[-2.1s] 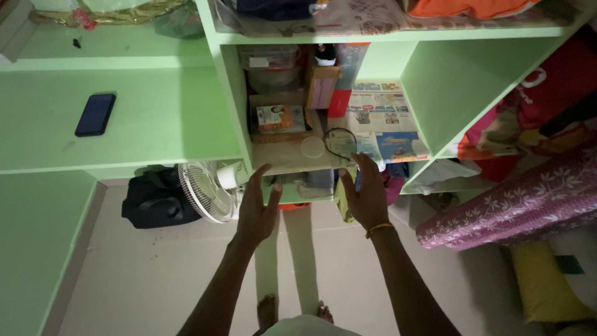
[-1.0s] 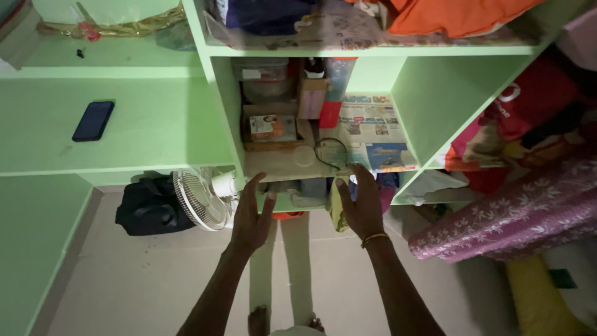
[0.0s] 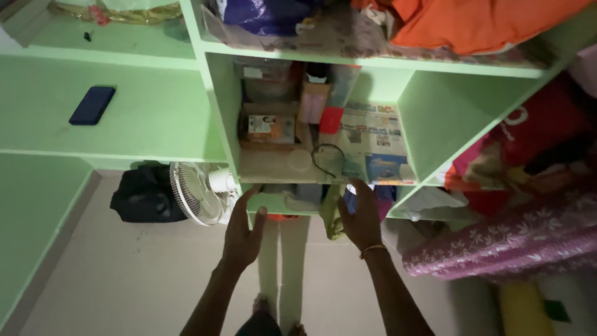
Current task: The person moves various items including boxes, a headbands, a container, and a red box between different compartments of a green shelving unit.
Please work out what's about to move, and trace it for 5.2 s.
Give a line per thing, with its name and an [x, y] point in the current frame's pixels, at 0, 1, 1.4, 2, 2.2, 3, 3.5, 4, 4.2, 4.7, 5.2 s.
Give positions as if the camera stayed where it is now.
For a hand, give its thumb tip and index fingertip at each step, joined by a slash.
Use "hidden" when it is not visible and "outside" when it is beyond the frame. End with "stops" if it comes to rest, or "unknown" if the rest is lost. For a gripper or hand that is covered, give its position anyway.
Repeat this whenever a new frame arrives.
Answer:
thin black headband: [327, 160] [327, 160] [329, 156] [347, 158] [330, 171] [229, 225] [158, 216] [147, 130] [154, 119] [150, 119] [142, 114]
left hand: [263, 210]/[253, 189] [260, 203]/[260, 189] [262, 225]/[259, 211] [298, 230]/[296, 217] [302, 214]/[298, 204] [207, 218]/[212, 213] [128, 207]/[129, 198] [101, 157]/[94, 146] [104, 136]/[97, 125] [117, 125]/[109, 116] [138, 138]/[133, 124]
right hand: [338, 199]/[352, 180] [348, 161]/[352, 165] [346, 154]/[348, 163] [365, 153]/[368, 156] [356, 165]/[359, 165] [230, 209]/[227, 205] [153, 200]/[157, 194] [144, 106]/[146, 106] [151, 97]/[155, 98] [148, 99]/[154, 96] [152, 139]/[158, 128]

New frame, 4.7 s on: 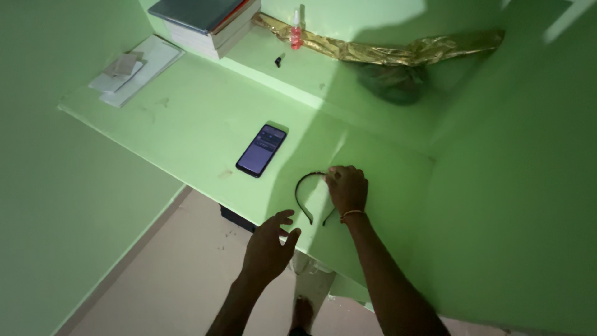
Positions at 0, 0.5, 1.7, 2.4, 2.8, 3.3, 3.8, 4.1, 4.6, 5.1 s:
thin black headband: [316, 194] [309, 184] stops
small orange and white Multani Mitti box: hidden hidden [456, 250] outside outside outside [346, 325] [336, 271] [337, 206] [341, 181]
left hand: [298, 231]/[290, 210] [323, 272]/[320, 246] outside outside outside outside outside/[331, 319] [315, 290]/[319, 263] [316, 214]/[317, 195] [319, 182]/[323, 167]
right hand: [326, 176]/[332, 172] [340, 283]/[348, 263] [453, 279]/[476, 249] outside outside outside outside/[362, 325] [346, 293]/[351, 269] [350, 211]/[348, 202] [355, 184]/[352, 178]

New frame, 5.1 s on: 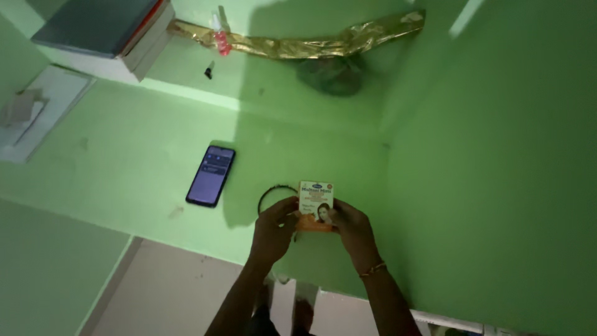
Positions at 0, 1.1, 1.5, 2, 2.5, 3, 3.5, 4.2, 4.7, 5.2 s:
small orange and white Multani Mitti box: [315, 205] [303, 162] stops
small round translucent container: [456, 297] [456, 297] [456, 297] [456, 297] [456, 297] [456, 297] [450, 290] outside [340, 318] [288, 223]
left hand: [294, 216]/[295, 197] [286, 159]/[289, 154] [288, 158]/[289, 153] [306, 182]/[302, 163] [371, 266]/[363, 242] outside outside outside [320, 323]/[317, 304] [273, 273]/[265, 259]
right hand: [331, 209]/[326, 200] [312, 167]/[315, 164] [313, 161]/[317, 158] [327, 197]/[335, 186] [361, 308]/[364, 285] outside/[453, 335] [440, 310]/[483, 287] outside outside/[360, 315] [284, 241]/[297, 215]

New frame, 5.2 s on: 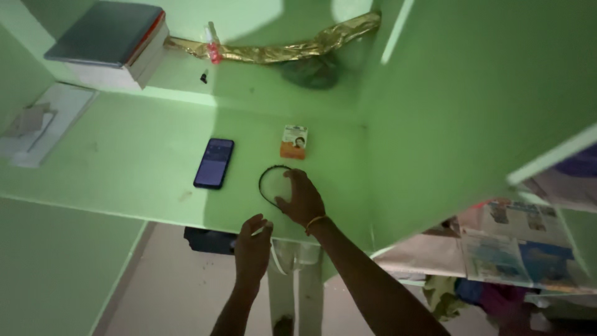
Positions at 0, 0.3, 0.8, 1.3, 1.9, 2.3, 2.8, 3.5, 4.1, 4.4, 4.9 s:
flat white jewelry card packet: [417, 209] [417, 209] [417, 209] [417, 209] [422, 214] [438, 258] [423, 319] [328, 244] [283, 168] [289, 168] [289, 168]
left hand: [269, 224]/[261, 217] [270, 215]/[265, 206] [345, 242]/[339, 228] [398, 303]/[389, 284] [402, 325]/[391, 305] [417, 303]/[401, 283] [390, 297]/[384, 286] [295, 260]/[299, 248] [254, 209]/[253, 202] [265, 205]/[263, 199] [350, 252]/[349, 242]
right hand: [277, 199]/[287, 174] [278, 202]/[290, 179] [425, 277]/[425, 270] [429, 222]/[426, 211] [417, 237]/[417, 213] [449, 272]/[438, 252] [458, 328]/[459, 294] [347, 248]/[336, 242] [295, 174]/[301, 169] [304, 195]/[317, 179] [436, 254]/[430, 249]

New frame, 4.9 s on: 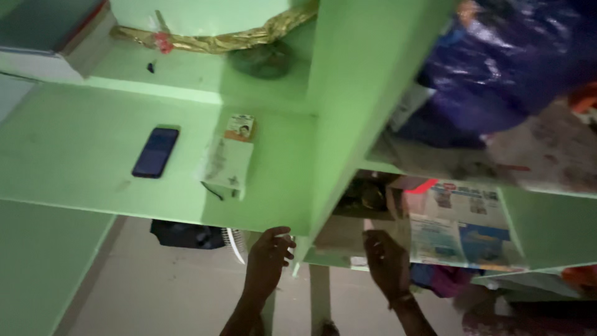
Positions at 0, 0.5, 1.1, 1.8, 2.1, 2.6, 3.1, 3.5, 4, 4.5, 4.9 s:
narrow brown and pink cardboard box: [441, 180] [441, 180] [441, 180] [441, 180] [441, 180] [441, 180] [441, 173] [423, 167] [431, 181] [436, 215] [454, 257]
left hand: [286, 241]/[287, 232] [330, 260]/[332, 248] [329, 258]/[329, 245] [331, 254]/[331, 241] [336, 238]/[337, 224] [361, 220]/[364, 207] [363, 230]/[368, 210] [340, 237]/[345, 227] [334, 239]/[338, 228] [356, 232]/[361, 226] [380, 231]/[368, 199]
right hand: [373, 241]/[369, 236] [395, 200]/[417, 191] [454, 170]/[486, 162] [449, 175]/[490, 162] [464, 175]/[495, 161] [473, 143]/[501, 136] [416, 157]/[456, 152] [398, 153]/[436, 161] [411, 177]/[448, 185] [430, 243]/[458, 237] [493, 319]/[488, 295]

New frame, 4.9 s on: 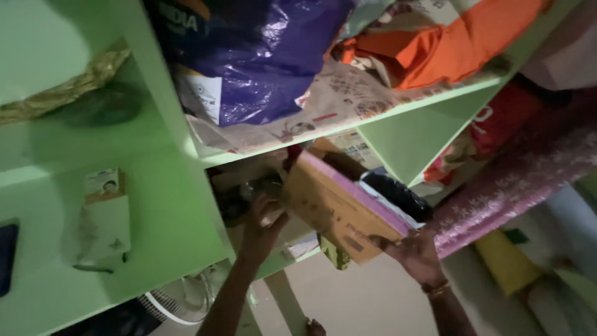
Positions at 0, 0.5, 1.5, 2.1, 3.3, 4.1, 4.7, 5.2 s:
narrow brown and pink cardboard box: [353, 205] [363, 254] [167, 272] [161, 166] [182, 166] [182, 166] [182, 166] hidden
tall red and blue-gray box: [347, 144] [347, 144] [347, 144] [347, 144] [347, 144] [347, 144] [324, 145] [326, 146]
left hand: [289, 214]/[268, 191] [311, 281]/[297, 225] [104, 299]/[89, 258] [147, 174]/[146, 156] [195, 246]/[192, 234] [303, 240]/[289, 224] [296, 224]/[278, 210] [318, 188]/[289, 163]
right hand: [395, 238]/[387, 221] [431, 255]/[410, 254] [202, 314]/[202, 272] [156, 204]/[196, 189] [237, 289]/[242, 272] [347, 199]/[348, 186] [310, 134]/[334, 113] [303, 126]/[323, 108]

